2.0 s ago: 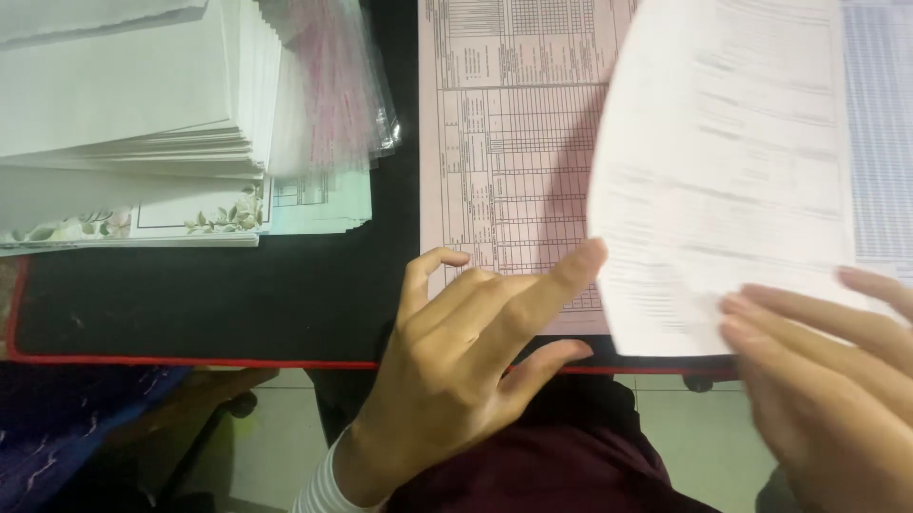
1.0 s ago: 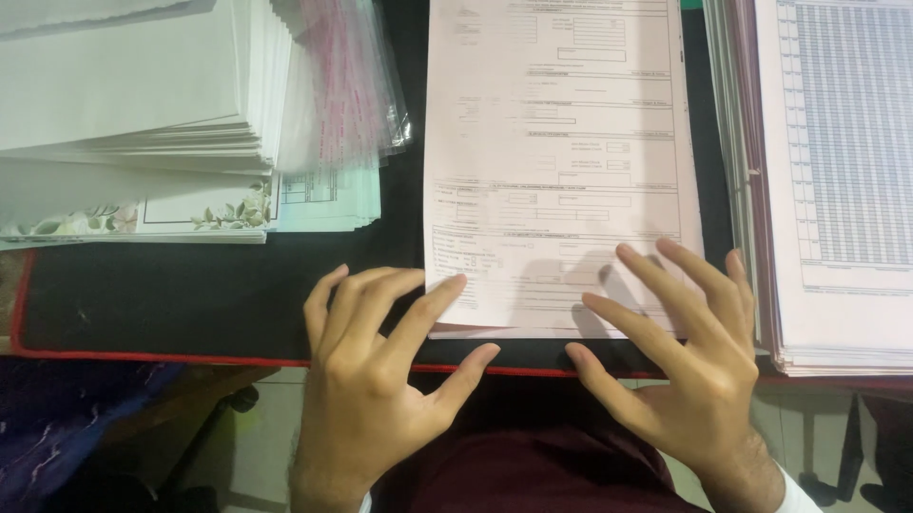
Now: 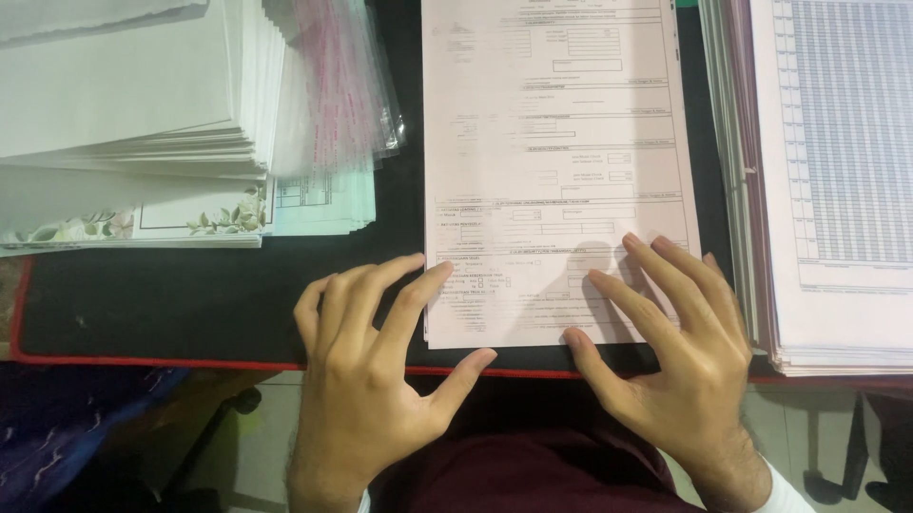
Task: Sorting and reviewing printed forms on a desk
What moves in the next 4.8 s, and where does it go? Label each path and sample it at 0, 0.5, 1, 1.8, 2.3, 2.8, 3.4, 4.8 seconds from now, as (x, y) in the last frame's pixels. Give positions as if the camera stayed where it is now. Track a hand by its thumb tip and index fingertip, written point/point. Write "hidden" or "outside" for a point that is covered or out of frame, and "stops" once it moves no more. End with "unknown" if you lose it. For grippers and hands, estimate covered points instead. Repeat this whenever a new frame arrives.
pink sheet with dense blue grid: (849, 160) (849, 160) (849, 160) (849, 160) (849, 160) (849, 160) (867, 117) (564, 168)
left hand: (490, 346)/(443, 271) (487, 343)/(450, 273) (475, 333)/(453, 274) (528, 345)/(485, 265) (571, 354)/(541, 306) (566, 357)/(531, 306) (568, 350)/(533, 305) (487, 357)/(440, 275)
right hand: (572, 319)/(596, 281) (572, 316)/(593, 278) (571, 314)/(592, 276) (572, 316)/(590, 277) (579, 313)/(590, 277) (802, 308)/(854, 230) (800, 297)/(819, 234) (604, 318)/(581, 316)

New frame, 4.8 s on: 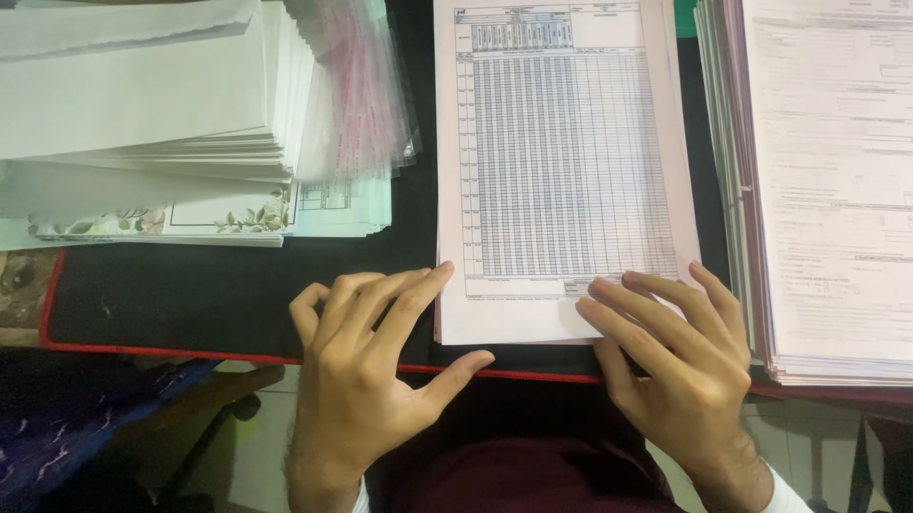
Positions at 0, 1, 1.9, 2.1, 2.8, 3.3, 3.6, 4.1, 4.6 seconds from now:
pink sheet with dense blue grid: (559, 160) (544, 164) (546, 161) (548, 160) (537, 164) (536, 168) (541, 167) (549, 165) (549, 165)
right hand: (608, 310)/(585, 308) (594, 313)/(575, 316) (571, 331)/(580, 313) (574, 323)/(584, 296) (571, 322)/(572, 298) (586, 325)/(570, 301) (592, 326)/(574, 299) (606, 356)/(592, 336) (767, 312)/(783, 269)

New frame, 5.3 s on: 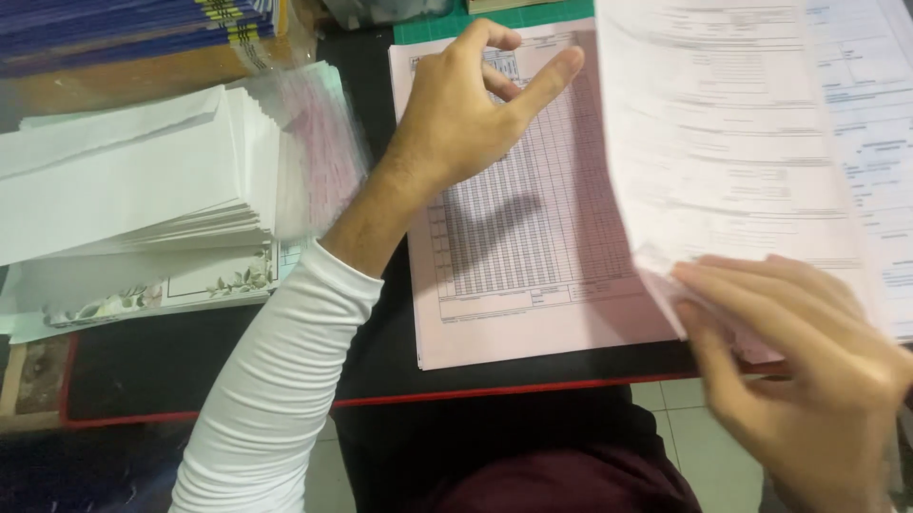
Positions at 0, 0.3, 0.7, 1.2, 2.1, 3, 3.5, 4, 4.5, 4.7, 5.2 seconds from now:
pink printed form with boxed sections: (735, 164) (600, 171) (565, 170) (569, 185) stops
sheet with four printed slips: (876, 143) (876, 143) (876, 143) (876, 143) (876, 143) (876, 143) (876, 143) (829, 132) (756, 107) (662, 159) (558, 207)
left hand: (570, 73)/(518, 54) (488, 87)/(469, 39) (482, 98)/(457, 54) (477, 75)/(429, 34) (461, 73)/(457, 48) (560, 302)/(537, 247) (550, 335)/(547, 231) (546, 339)/(547, 229) (563, 287)/(516, 228) (528, 251)/(493, 202) (467, 262)/(474, 229)
right hand: (679, 310)/(683, 278) (551, 349)/(565, 280) (596, 317)/(594, 297) (576, 336)/(583, 298) (597, 321)/(593, 304) (590, 324)/(592, 317) (669, 345)/(668, 309) (791, 282)/(817, 225) (841, 261)/(790, 205) (683, 283)/(649, 269) (593, 351)/(570, 331)

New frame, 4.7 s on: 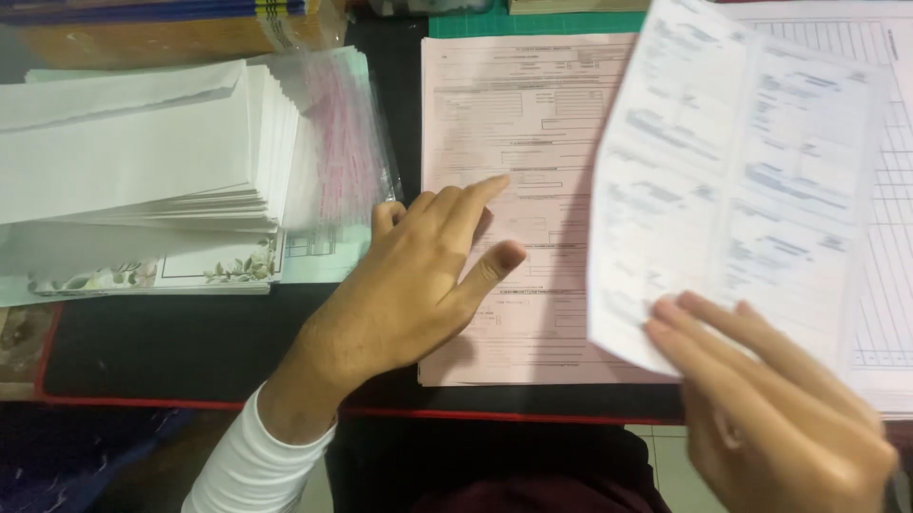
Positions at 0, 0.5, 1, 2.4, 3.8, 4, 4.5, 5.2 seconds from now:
sheet with four printed slips: (733, 197) (578, 212) (585, 197) stops
stock issue note sheet: (885, 200) (885, 200) (885, 200) (885, 200) (885, 200) outside (898, 262) (546, 211)
left hand: (524, 251)/(508, 183) (453, 240)/(475, 205) (526, 44)/(506, 3) (544, 46)/(535, 10) (511, 368)/(513, 310) (522, 385)/(509, 306) (514, 346)/(490, 286) (449, 314)/(449, 270)
right hand: (685, 354)/(654, 324) (554, 389)/(537, 358) (540, 386)/(550, 352) (544, 378)/(552, 337) (773, 419)/(825, 361) (816, 424)/(873, 360) (847, 484)/(872, 376) (535, 377)/(505, 350)

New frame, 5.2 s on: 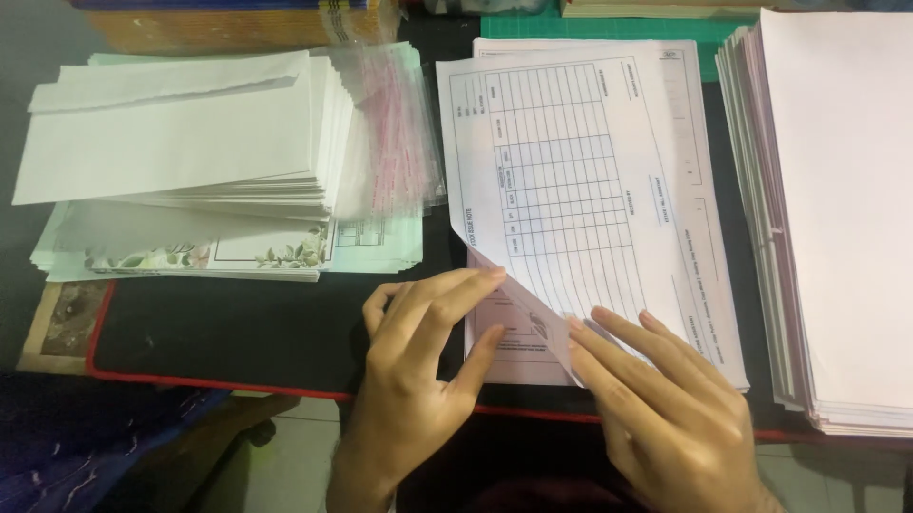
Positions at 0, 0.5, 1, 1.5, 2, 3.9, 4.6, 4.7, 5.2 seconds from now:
stock issue note sheet: (582, 211) (554, 154) (525, 127) (530, 140) (529, 148) (529, 148) hidden hidden hidden
blank pink sheet: (853, 211) (853, 211) (853, 211) (853, 211) (853, 211) (793, 142) (480, 203) stops
left hand: (501, 325)/(496, 283) (421, 283)/(446, 261) (453, 273)/(434, 212) (438, 266)/(433, 222) (430, 277)/(432, 230) (400, 316)/(399, 285) (411, 344)/(398, 308) (408, 344)/(394, 303) (359, 330)/(377, 284)
right hand: (595, 370)/(562, 349) (546, 367)/(550, 294) (534, 328)/(538, 268) (525, 327)/(529, 270) (520, 330)/(523, 273) (841, 370)/(831, 262) (477, 358)/(451, 336) (463, 374)/(452, 339) (486, 380)/(498, 325)

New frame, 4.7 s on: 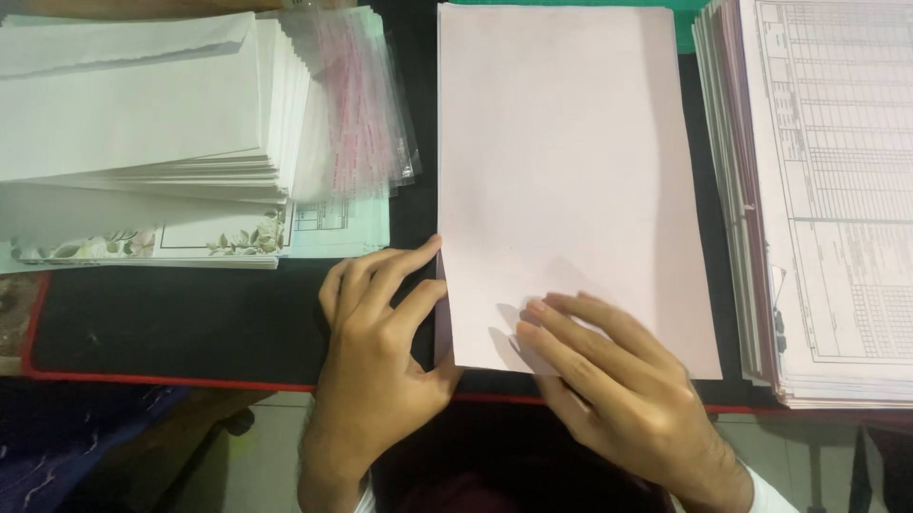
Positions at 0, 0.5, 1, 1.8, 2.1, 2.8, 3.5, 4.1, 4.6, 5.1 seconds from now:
pink form with ruled tables: (845, 192) (845, 192) (845, 192) (845, 192) (845, 192) (845, 192) (845, 192) (845, 192) (845, 192) outside
left hand: (464, 333)/(452, 290) (422, 319)/(439, 269) (499, 141)/(455, 105) (491, 70)/(462, 19) (498, 58)/(478, 16) (510, 58)/(481, 29) (523, 237)/(539, 130) (525, 231)/(538, 123) (525, 230)/(543, 122) (540, 219)/(537, 121)
right hand: (529, 364)/(524, 328) (545, 370)/(562, 313) (542, 372)/(558, 323) (538, 373)/(558, 321) (541, 371)/(559, 324) (544, 371)/(560, 324) (541, 374)/(562, 329) (842, 410)/(839, 343) (816, 346)/(845, 292) (875, 331)/(891, 306)

